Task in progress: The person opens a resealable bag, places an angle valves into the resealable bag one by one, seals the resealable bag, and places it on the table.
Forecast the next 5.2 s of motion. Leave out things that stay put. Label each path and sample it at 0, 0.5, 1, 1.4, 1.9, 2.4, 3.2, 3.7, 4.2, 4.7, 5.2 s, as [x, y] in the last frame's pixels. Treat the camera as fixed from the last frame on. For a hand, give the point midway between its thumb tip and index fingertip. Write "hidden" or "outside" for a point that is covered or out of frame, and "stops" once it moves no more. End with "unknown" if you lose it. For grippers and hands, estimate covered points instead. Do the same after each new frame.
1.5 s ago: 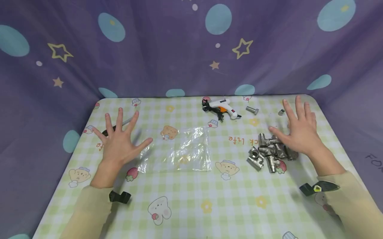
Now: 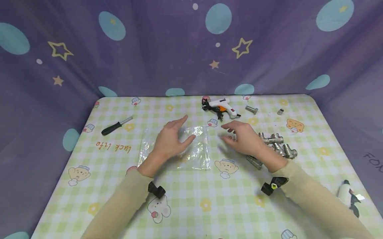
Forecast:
clear resealable plastic bag: [175, 150] [174, 149] [173, 149] [172, 149] [171, 147] [169, 138] [172, 142] [173, 142] [173, 144] [174, 146] [169, 147]
left hand: [186, 125] [199, 135] [200, 143] [198, 144] [197, 143] [193, 140] [193, 137] [199, 145] [200, 145] [200, 147] [193, 145]
right hand: [217, 132] [206, 145] [202, 147] [201, 148] [199, 149] [197, 151] [199, 154] [199, 157] [198, 154] [209, 143] [243, 144]

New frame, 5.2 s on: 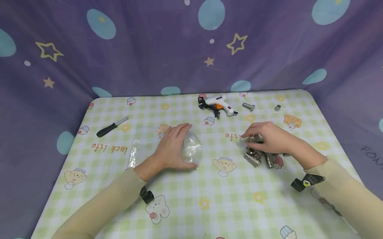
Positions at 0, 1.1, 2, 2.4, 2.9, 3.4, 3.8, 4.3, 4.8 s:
metal angle valve: [253, 159] [247, 158] [210, 135] [199, 142] [191, 141] [188, 142] hidden hidden hidden
right hand: [240, 142] [238, 161] [203, 137] [193, 144] [187, 146] [183, 147] [180, 148] [195, 143] [229, 138]

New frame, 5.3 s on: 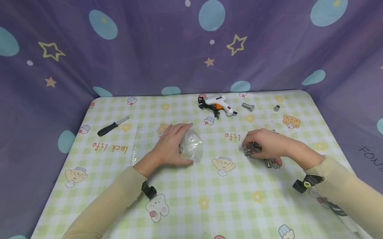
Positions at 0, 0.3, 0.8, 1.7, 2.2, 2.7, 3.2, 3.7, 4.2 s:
metal angle valve: [251, 150] [251, 152] [245, 150] [212, 132] [195, 138] [186, 144] [186, 146] hidden hidden
right hand: [242, 153] [243, 156] [237, 152] [205, 134] [188, 139] [181, 145] [182, 147] [198, 140] [228, 126]

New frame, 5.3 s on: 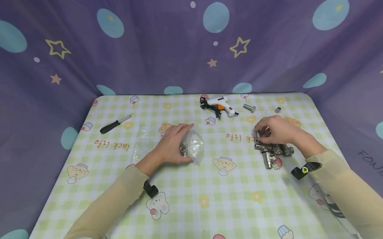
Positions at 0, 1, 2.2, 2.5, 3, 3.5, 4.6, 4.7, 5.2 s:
metal angle valve: [261, 134] [212, 134] [189, 142] [187, 146] hidden hidden hidden hidden hidden
metal angle valve: [269, 161] [269, 161] [269, 161] [269, 161] [269, 161] [269, 161] [270, 162] [270, 162] [246, 151]
right hand: [252, 136] [207, 137] [181, 142] [181, 145] [198, 141] [233, 136] [260, 164] [260, 166] [239, 153]

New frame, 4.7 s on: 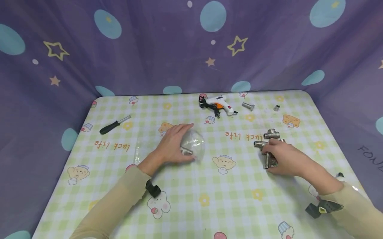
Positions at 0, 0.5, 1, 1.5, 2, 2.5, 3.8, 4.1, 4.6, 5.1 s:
metal angle valve: [269, 160] [245, 150] [211, 135] [196, 141] [190, 141] hidden hidden hidden hidden hidden
metal angle valve: [261, 144] [261, 144] [261, 144] [261, 144] [261, 144] [261, 144] [261, 144] [262, 145] [260, 145] [237, 137]
right hand: [259, 164] [238, 152] [205, 135] [191, 144] [184, 144] [184, 143] [253, 143] [257, 148] [255, 148] [231, 140]

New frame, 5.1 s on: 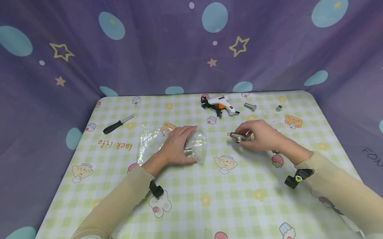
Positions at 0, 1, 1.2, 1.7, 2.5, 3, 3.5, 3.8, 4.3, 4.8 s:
metal angle valve: [238, 137] [194, 142] [191, 142] hidden hidden hidden hidden hidden hidden hidden
metal angle valve: [273, 135] [273, 135] [273, 135] [273, 135] [273, 135] [273, 135] [273, 135] [272, 135] [272, 134] [269, 128]
right hand: [233, 140] [191, 145] [189, 147] [187, 147] [208, 136] [241, 126] [263, 132] [266, 135] [263, 136] [259, 129]

